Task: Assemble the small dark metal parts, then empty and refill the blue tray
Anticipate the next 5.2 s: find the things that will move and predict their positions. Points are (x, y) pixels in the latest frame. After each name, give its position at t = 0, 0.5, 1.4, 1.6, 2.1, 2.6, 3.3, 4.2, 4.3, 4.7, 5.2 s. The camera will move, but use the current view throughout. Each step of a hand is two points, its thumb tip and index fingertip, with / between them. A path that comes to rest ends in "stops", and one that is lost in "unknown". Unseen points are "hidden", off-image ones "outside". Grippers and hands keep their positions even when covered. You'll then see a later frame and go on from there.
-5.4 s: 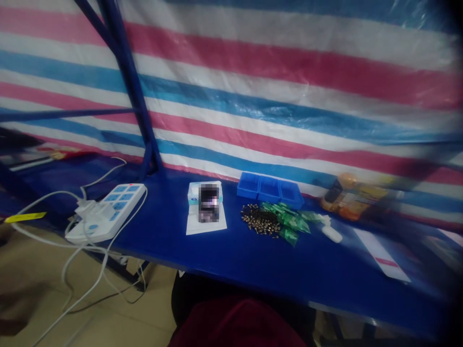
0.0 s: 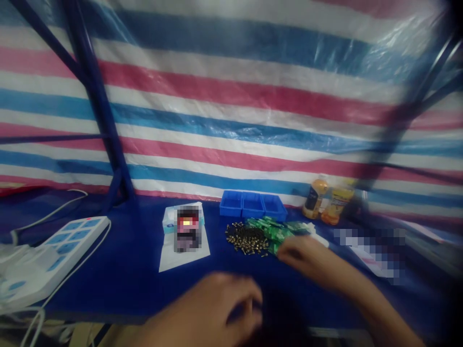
small green plastic bag: hidden hidden hidden hidden hidden hidden hidden hidden (265, 221) (263, 210) (251, 215)
small dark metal part: hidden hidden (250, 209) (251, 211) (240, 212) (240, 213) hidden hidden hidden hidden hidden
right hand: (283, 266)/(276, 270) (264, 244)/(265, 244) (253, 211)/(251, 209) (253, 214)/(251, 211) (261, 206)/(259, 210) (259, 206)/(264, 214) (263, 216)/(264, 211) (270, 218)/(267, 215) (272, 217)/(268, 215) (270, 205)/(265, 201) (254, 213)/(251, 214)

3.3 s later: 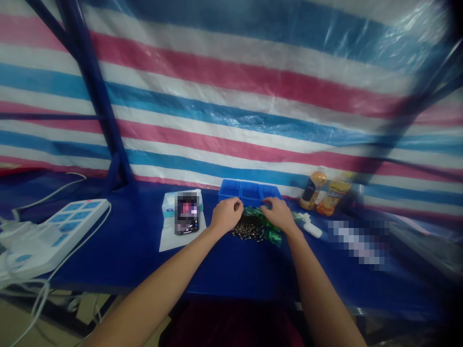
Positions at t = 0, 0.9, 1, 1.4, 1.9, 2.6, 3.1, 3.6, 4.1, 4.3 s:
small green plastic bag: hidden hidden (262, 211) (260, 200) (249, 204) stops
left hand: (242, 205)/(243, 208) (245, 207)/(246, 209) (245, 207)/(246, 209) (250, 206)/(248, 200) (247, 201)/(245, 208) (250, 204)/(248, 208) (249, 204)/(245, 209) (247, 202)/(243, 208) (244, 203)/(247, 199) (241, 201)/(246, 195)
right hand: (260, 206)/(261, 201) (267, 208)/(264, 206) (269, 207)/(265, 206) (268, 195)/(264, 192) (252, 202)/(249, 204) (252, 200)/(252, 203) (251, 200)/(249, 203) (251, 200)/(250, 202) (255, 196)/(252, 201) (252, 200)/(253, 198)

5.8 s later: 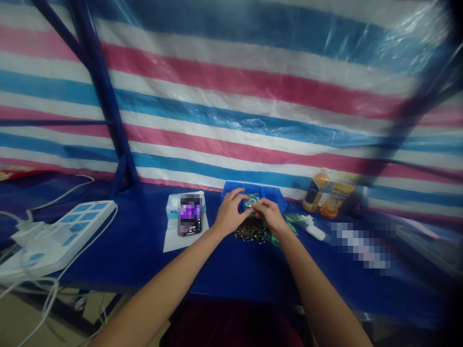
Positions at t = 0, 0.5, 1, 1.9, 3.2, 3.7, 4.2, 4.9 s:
small green plastic bag: (251, 203) (247, 207) (247, 207) (247, 206) (232, 193) stops
small green plastic bag: hidden hidden hidden hidden (262, 215) (259, 210) (262, 211) (263, 204)
right hand: (253, 204)/(257, 210) (250, 206)/(254, 211) (250, 204)/(254, 210) (251, 202)/(253, 210) (265, 217)/(265, 213) (264, 204)/(263, 204) (271, 207)/(266, 203) (272, 197)/(267, 192)

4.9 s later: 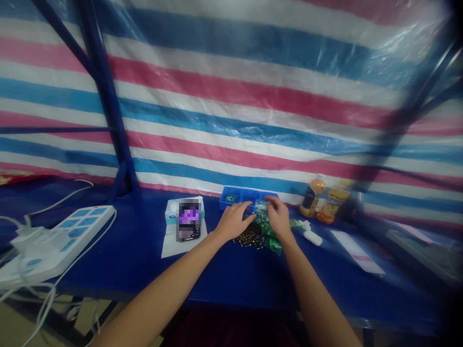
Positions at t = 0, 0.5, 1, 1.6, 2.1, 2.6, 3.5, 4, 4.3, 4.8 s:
small green plastic bag: (260, 209) (250, 210) stops
left hand: (255, 215)/(253, 204) (251, 205)/(247, 212) (251, 206)/(248, 211) (251, 206)/(245, 214) (252, 206)/(249, 212) stops
right hand: (269, 203)/(265, 198) (253, 205)/(251, 208) (253, 206)/(253, 213) (253, 205)/(253, 215) (253, 205)/(253, 214) (252, 205)/(253, 212) (255, 204)/(256, 214) (254, 205)/(256, 214) (256, 204)/(258, 215) (258, 205)/(255, 219)

